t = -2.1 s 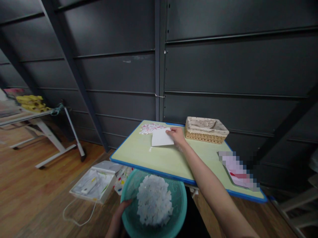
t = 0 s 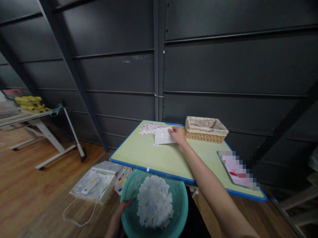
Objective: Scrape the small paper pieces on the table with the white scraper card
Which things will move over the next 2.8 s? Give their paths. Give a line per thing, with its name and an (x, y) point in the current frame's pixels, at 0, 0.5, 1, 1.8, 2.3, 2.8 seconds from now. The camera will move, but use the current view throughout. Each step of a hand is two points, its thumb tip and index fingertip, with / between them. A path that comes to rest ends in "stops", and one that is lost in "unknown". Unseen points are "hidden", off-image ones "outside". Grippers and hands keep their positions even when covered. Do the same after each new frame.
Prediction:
white scraper card: (164, 136) (158, 148) (162, 136) (162, 136) stops
right hand: (170, 130)/(169, 133) (160, 140)/(164, 142) (168, 130)/(168, 134) (169, 130)/(169, 135) (172, 130)/(171, 133) (169, 130)/(169, 134)

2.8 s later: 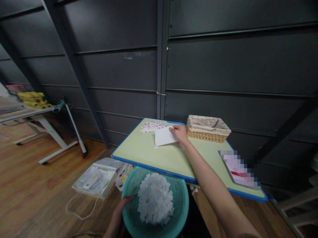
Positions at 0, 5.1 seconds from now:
left hand: (132, 197)/(135, 192) (135, 186)/(136, 183)

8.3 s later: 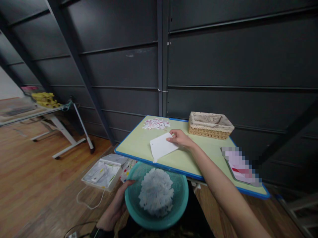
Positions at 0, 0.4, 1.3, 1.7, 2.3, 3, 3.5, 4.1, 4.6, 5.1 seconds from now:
white scraper card: (163, 146) (172, 130) (171, 133) (170, 133) (168, 134) (167, 136) (170, 134) (169, 134) (166, 142) (168, 141)
small white paper piece: hidden (161, 142) (161, 142) (160, 143) (157, 145) (156, 146) (160, 143) (160, 145) (159, 156) (160, 162)
right hand: (167, 140)/(169, 139) (178, 126)/(178, 127) (177, 128)/(176, 127) (176, 128)/(175, 128) (173, 129)/(172, 128) (173, 130)/(172, 129) (174, 129)/(173, 128) (174, 128)/(173, 128) (169, 135)/(170, 134) (171, 135)/(171, 133)

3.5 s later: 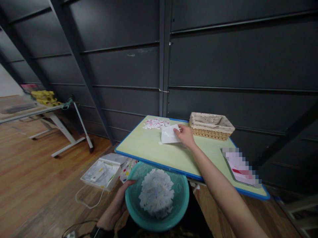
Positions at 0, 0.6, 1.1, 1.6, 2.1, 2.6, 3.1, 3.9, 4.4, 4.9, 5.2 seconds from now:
white scraper card: (170, 134) (169, 134) (166, 143) (168, 141) (166, 142) (166, 144) (164, 148) (175, 127) (173, 129) stops
small white paper piece: (160, 143) (160, 145) (159, 157) (160, 162) (160, 156) (159, 160) (157, 164) hidden hidden hidden hidden
left hand: (136, 182)/(138, 184) (137, 183)/(138, 184) (137, 183)/(138, 184) (137, 183)/(139, 181) (137, 183)/(139, 183) (136, 182)/(138, 183) (136, 182)/(137, 183) (137, 183)/(139, 179) (138, 182)/(137, 177) unknown
right hand: (175, 130)/(174, 128) (175, 129)/(174, 128) (170, 135)/(170, 134) (171, 135)/(172, 133) (170, 136)/(171, 134) (169, 138)/(170, 137) (168, 141)/(168, 140) (182, 124)/(184, 122) (179, 127)/(179, 124) stops

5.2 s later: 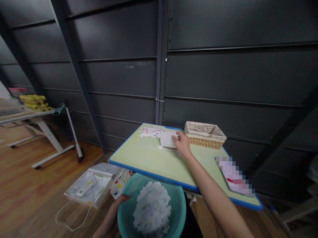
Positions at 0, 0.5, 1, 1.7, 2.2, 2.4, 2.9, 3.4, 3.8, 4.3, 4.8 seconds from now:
white scraper card: (168, 139) (169, 139) (166, 141) (167, 142) (163, 142) (161, 144) (159, 147) (160, 143) (160, 143) (160, 147) (160, 148)
small white paper piece: (160, 147) (160, 148) (157, 151) (157, 151) (154, 151) (152, 153) (150, 155) (147, 157) stops
left hand: (130, 196)/(131, 193) (131, 196)/(129, 189) (131, 196)/(128, 187) (130, 197)/(132, 197) (131, 197)/(133, 195) unknown
right hand: (174, 136)/(173, 133) (174, 136)/(174, 133) (172, 137)/(171, 135) (171, 138)/(170, 135) (169, 138)/(168, 135) (167, 139)/(167, 137) (165, 142)/(164, 139) (165, 141)/(165, 138) (166, 140)/(166, 138) (165, 142)/(166, 141) (165, 143)/(165, 141)

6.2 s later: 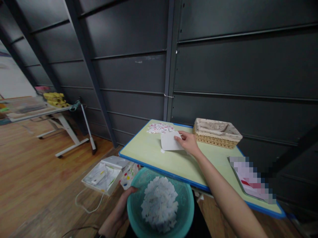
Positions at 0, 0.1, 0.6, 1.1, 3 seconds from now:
right hand: (176, 137)/(175, 134) (177, 136)/(176, 132) (174, 139)/(174, 137) (175, 138)/(175, 136) (172, 143)/(173, 141)

